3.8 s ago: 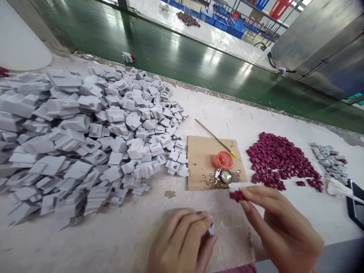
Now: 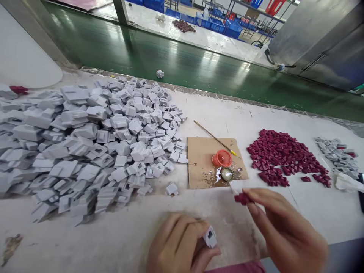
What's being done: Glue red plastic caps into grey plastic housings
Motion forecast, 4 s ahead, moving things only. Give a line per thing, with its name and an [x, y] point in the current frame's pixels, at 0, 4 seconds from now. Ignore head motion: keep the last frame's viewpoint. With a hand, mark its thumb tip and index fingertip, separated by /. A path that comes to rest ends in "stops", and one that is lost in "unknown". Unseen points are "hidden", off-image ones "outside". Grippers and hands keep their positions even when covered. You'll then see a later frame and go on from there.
grey plastic housing: [210, 237] [158, 80]
red plastic cap: [242, 199] [162, 81]
left hand: [216, 242]/[208, 230] [214, 239]/[214, 233]
right hand: [250, 206]/[245, 201] [231, 239]/[229, 241]

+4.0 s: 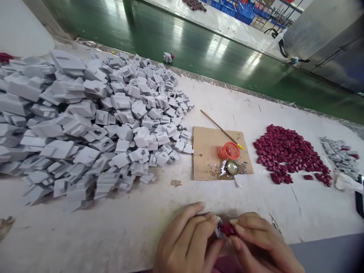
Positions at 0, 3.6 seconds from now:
grey plastic housing: [218, 227] [175, 58]
red plastic cap: [228, 229] [180, 58]
left hand: [217, 231]/[218, 225] [217, 227]/[217, 214]

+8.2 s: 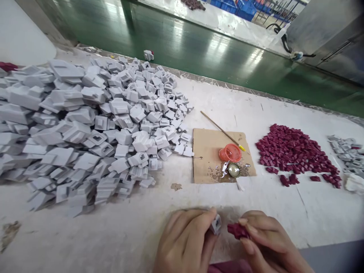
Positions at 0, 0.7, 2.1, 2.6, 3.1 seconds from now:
grey plastic housing: [216, 224] [212, 223] [222, 54] stops
red plastic cap: [237, 230] [214, 224] hidden hidden hidden
red plastic cap: hidden hidden hidden [271, 180] [253, 174]
left hand: [209, 227]/[217, 214] [206, 227]/[214, 213] [143, 182]/[155, 183] unknown
right hand: [244, 232]/[247, 233] [223, 236]/[216, 234] unknown

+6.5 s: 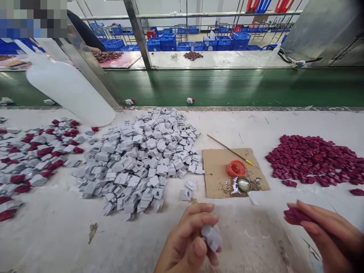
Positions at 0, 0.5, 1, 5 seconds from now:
red plastic cap: hidden [253, 186] [243, 182] [187, 107]
grey plastic housing: [186, 195] [186, 195] [186, 195] [228, 240]

